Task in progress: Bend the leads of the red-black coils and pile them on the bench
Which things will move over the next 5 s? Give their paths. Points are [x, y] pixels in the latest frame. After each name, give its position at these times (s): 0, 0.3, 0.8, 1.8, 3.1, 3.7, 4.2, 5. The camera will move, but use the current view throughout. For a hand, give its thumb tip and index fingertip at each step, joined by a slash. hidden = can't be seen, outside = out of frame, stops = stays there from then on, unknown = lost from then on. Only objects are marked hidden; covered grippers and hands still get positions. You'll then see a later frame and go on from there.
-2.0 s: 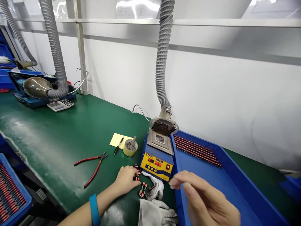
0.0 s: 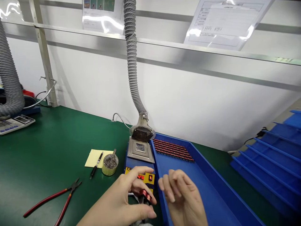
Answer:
red-black coil: [147, 196] [144, 189] [145, 188] [144, 189] [130, 183] hidden hidden hidden
left hand: [154, 213]/[154, 171] [152, 204]/[151, 168] [151, 203]/[151, 170] [152, 202]/[151, 171] [147, 179]/[145, 187] [144, 185]/[149, 197] [145, 187]/[151, 197] [147, 185]/[152, 194]
right hand: [172, 174]/[169, 189] [151, 183]/[147, 187] [152, 180]/[149, 192] [152, 180]/[150, 189] [146, 186]/[145, 196] [161, 182]/[156, 203] [161, 182]/[157, 205] [153, 190]/[150, 190]

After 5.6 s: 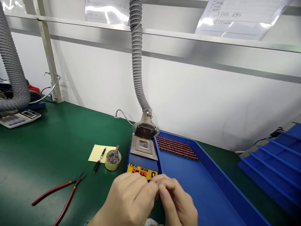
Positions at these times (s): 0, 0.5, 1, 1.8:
red-black coil: hidden hidden [141, 191] [143, 175]
left hand: [151, 186]/[157, 193] [150, 185]/[157, 193] [154, 189]/[156, 199] [152, 179]/[152, 166]
right hand: [160, 183]/[155, 195] [159, 182]/[155, 194] [160, 191]/[158, 195] [150, 177]/[147, 171]

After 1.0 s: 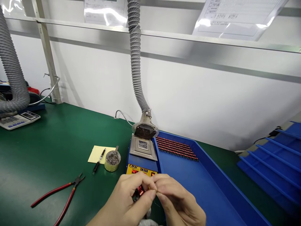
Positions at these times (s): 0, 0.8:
red-black coil: [139, 191] [142, 176]
left hand: [152, 189]/[154, 199] [151, 179]/[151, 167]
right hand: [158, 191]/[156, 195] [149, 177]/[146, 171]

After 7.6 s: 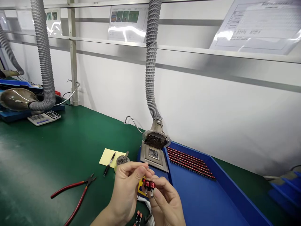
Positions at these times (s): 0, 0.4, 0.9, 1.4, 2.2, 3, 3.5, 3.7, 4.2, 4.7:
red-black coil: [149, 186] [160, 182] [163, 200] [148, 190] [146, 188] hidden hidden hidden hidden hidden
left hand: [144, 160]/[145, 165] [169, 187]/[165, 164] [175, 218]/[172, 180] [163, 188]/[161, 197] [160, 185]/[160, 195] [162, 189]/[164, 202] [164, 192]/[168, 203] [161, 190]/[165, 203] [162, 191]/[167, 204] [164, 195]/[170, 207]
right hand: [154, 187]/[153, 184] [169, 182]/[168, 179] [173, 190]/[168, 200] [165, 190]/[162, 192] [165, 191]/[167, 187] [169, 193]/[165, 200] [171, 192]/[166, 209] [184, 200]/[176, 207] [185, 191]/[176, 216] [174, 192]/[173, 215]

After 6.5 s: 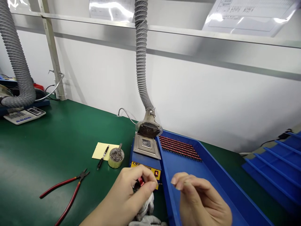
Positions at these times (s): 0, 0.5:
red-black coil: [140, 183] [146, 173]
left hand: [155, 182]/[156, 187] [155, 174]/[154, 157]
right hand: [184, 181]/[182, 190] [151, 175]/[148, 166]

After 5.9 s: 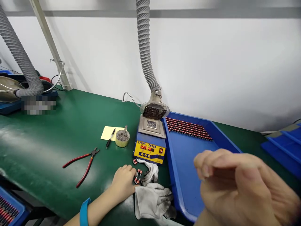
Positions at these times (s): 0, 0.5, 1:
red-black coil: [137, 180] [152, 149] [139, 141]
left hand: [137, 185]/[136, 179] [148, 153]/[157, 145] [143, 128]/[143, 131]
right hand: [238, 156]/[216, 165] [156, 140]/[147, 141] [146, 142]/[147, 140]

